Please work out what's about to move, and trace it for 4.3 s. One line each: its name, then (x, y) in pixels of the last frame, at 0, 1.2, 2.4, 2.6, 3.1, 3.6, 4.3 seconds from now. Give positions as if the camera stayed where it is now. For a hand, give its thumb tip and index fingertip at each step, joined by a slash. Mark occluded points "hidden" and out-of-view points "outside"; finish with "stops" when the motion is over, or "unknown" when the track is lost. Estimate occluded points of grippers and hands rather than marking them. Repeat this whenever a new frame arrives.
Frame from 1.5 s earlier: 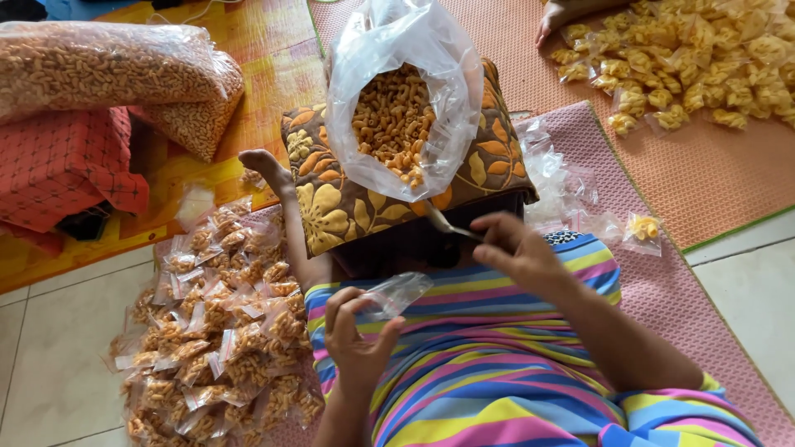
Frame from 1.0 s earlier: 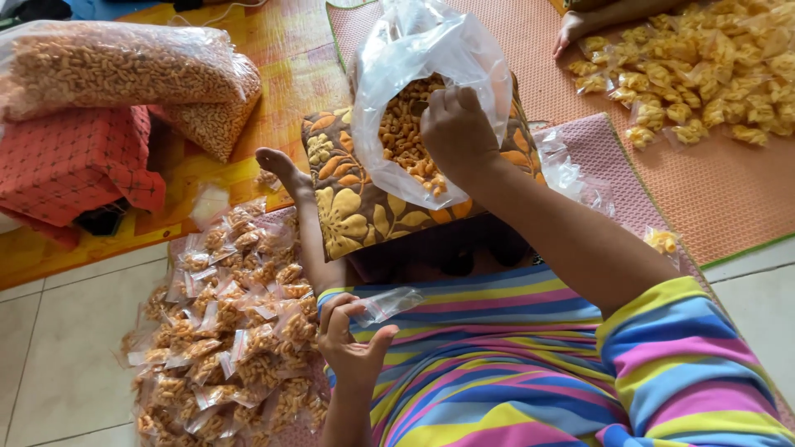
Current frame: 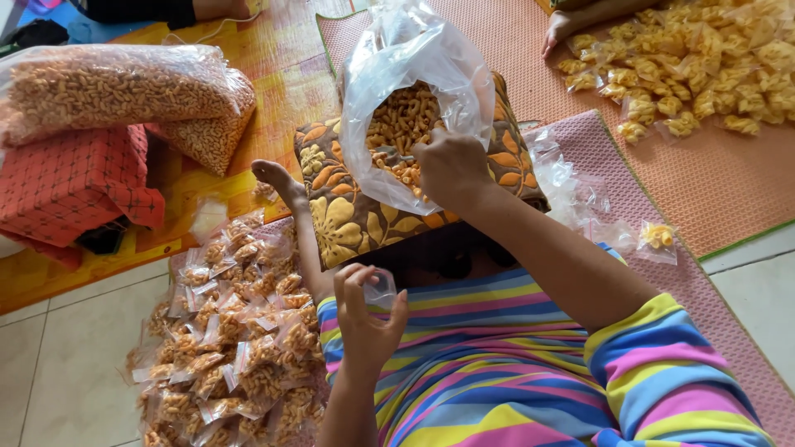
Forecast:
metal spoon: (410, 158) (460, 206) (433, 164) (424, 130) (410, 155) (418, 151) (436, 237)
small clear zip bag: (379, 289) (394, 257) (396, 256) (394, 260) (386, 251) (389, 246) (415, 249)
left hand: (403, 294)/(375, 269) (423, 269)/(368, 211) (428, 262)/(369, 228) (428, 264)/(377, 232) (416, 261)/(370, 227) (420, 253)/(379, 221) (443, 261)/(410, 224)
right hand: (431, 163)/(430, 158) (487, 196)/(492, 197) (466, 149)/(468, 155) (447, 125)/(445, 127) (430, 155)/(429, 157) (447, 155)/(446, 155) (460, 233)/(464, 233)

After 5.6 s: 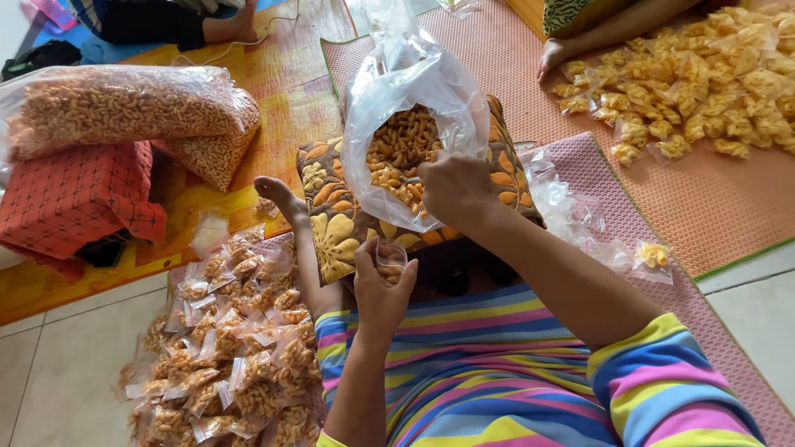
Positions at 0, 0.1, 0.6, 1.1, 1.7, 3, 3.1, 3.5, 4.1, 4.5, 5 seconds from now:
metal spoon: (417, 171) (422, 174) (438, 172) (447, 239) (416, 248) (431, 172) (433, 164) (426, 177) (444, 185) (429, 250) (428, 279)
small clear zip bag: (390, 263) (390, 262) (395, 257) (408, 263) (398, 270) (390, 259) (391, 259) (391, 261) (394, 261) (412, 259) (419, 296)
left hand: (418, 262)/(377, 239) (418, 261)/(377, 234) (425, 260)/(385, 231) (434, 272)/(401, 236) (421, 269)/(389, 245) (416, 260)/(381, 234) (417, 260)/(381, 234) (417, 260)/(380, 233) (421, 260)/(384, 232) (440, 268)/(400, 235) (434, 296)/(429, 277)
right hand: (435, 186)/(433, 183) (444, 180)/(443, 180) (468, 173)/(470, 173) (470, 226)/(473, 228) (448, 241)/(446, 246) (459, 170)/(466, 174) (460, 169)/(461, 174) (445, 180)/(447, 175) (472, 184)/(475, 181) (452, 240)/(458, 245) (448, 256)/(454, 268)

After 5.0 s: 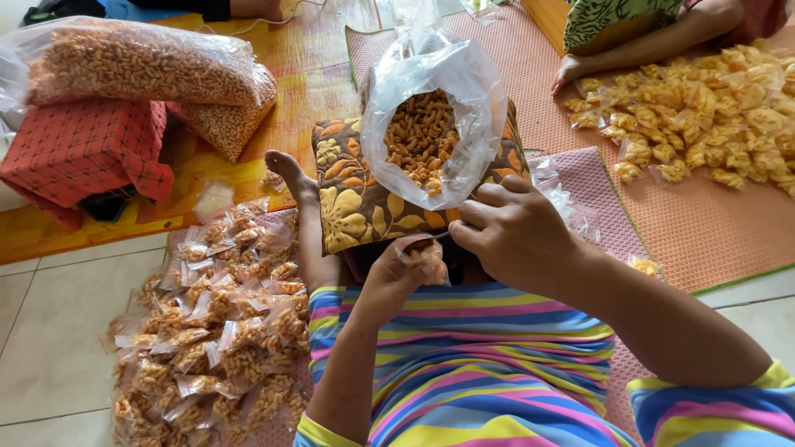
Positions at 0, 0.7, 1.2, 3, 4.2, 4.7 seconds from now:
metal spoon: (439, 237) (445, 243) (446, 237) (436, 167) (473, 184) (444, 165)
small clear zip bag: (424, 262) (424, 262) (421, 259) hidden (402, 233) (396, 231)
left hand: (438, 264)/(434, 246) (446, 282)/(430, 247) (445, 283)/(428, 244) unknown
right hand: (461, 215)/(464, 231) (467, 227)/(481, 245) (471, 221)/(482, 236) (454, 170)/(454, 167) (507, 172)/(503, 173) (468, 161)/(465, 164)

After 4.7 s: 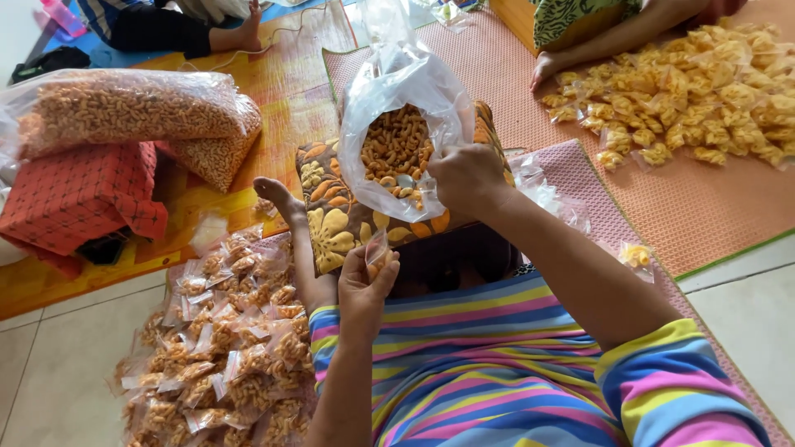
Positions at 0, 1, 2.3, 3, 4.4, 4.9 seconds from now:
metal spoon: (420, 181) (440, 194) (437, 235) (424, 268) (459, 268) (469, 281)
small clear zip bag: (376, 255) (386, 240) (412, 280) (424, 284) (420, 289) (423, 292)
left hand: (397, 265)/(383, 248) (417, 239)/(389, 225) (429, 287)/(433, 253) (445, 303)/(445, 280) (404, 285)/(403, 281) (401, 288)/(399, 297)
right hand: (442, 175)/(441, 179) (466, 182)/(467, 184) (475, 220)/(479, 226) (438, 272)/(440, 266) (441, 275)/(449, 278) (441, 281)/(451, 283)

